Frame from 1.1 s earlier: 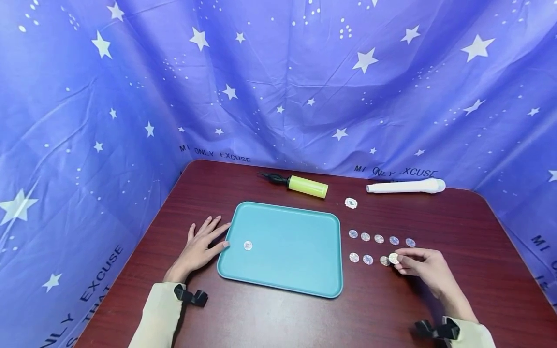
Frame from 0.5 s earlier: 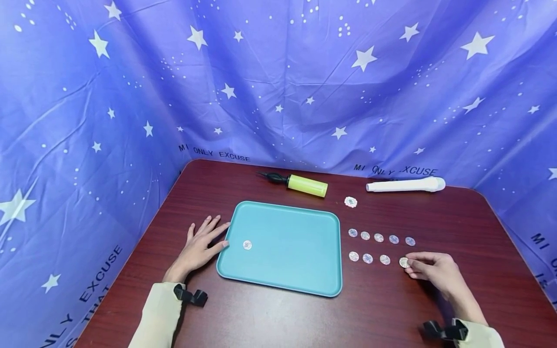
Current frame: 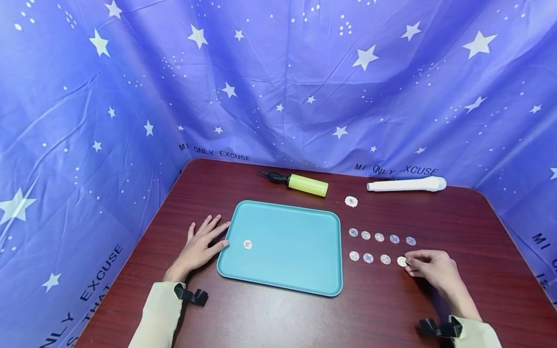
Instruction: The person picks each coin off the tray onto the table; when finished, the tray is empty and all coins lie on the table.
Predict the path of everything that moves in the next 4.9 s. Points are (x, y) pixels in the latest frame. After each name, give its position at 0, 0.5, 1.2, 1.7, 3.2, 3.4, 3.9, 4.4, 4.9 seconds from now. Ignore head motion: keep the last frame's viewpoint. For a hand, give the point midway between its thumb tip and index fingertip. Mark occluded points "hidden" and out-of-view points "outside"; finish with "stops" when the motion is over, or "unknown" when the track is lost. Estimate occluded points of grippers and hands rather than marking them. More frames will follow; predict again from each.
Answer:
silver coin: (248, 245) (248, 245) (248, 245) (248, 245) hidden hidden (249, 247) (256, 248) (265, 245)
right hand: (413, 261) (406, 253) (341, 230) (295, 231) (249, 247) (251, 245) (254, 249) (257, 248) (269, 243)

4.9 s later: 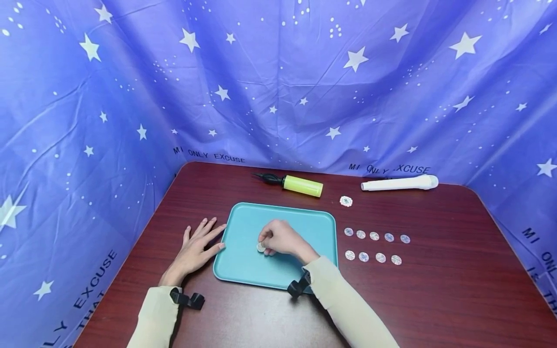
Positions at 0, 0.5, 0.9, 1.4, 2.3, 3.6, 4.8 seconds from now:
silver coin: (261, 246) (279, 243) (291, 244) (311, 243) (354, 246) (412, 260) (412, 261)
right hand: (265, 244) (281, 241) (294, 242) (316, 242) (361, 245) (419, 260) (424, 260)

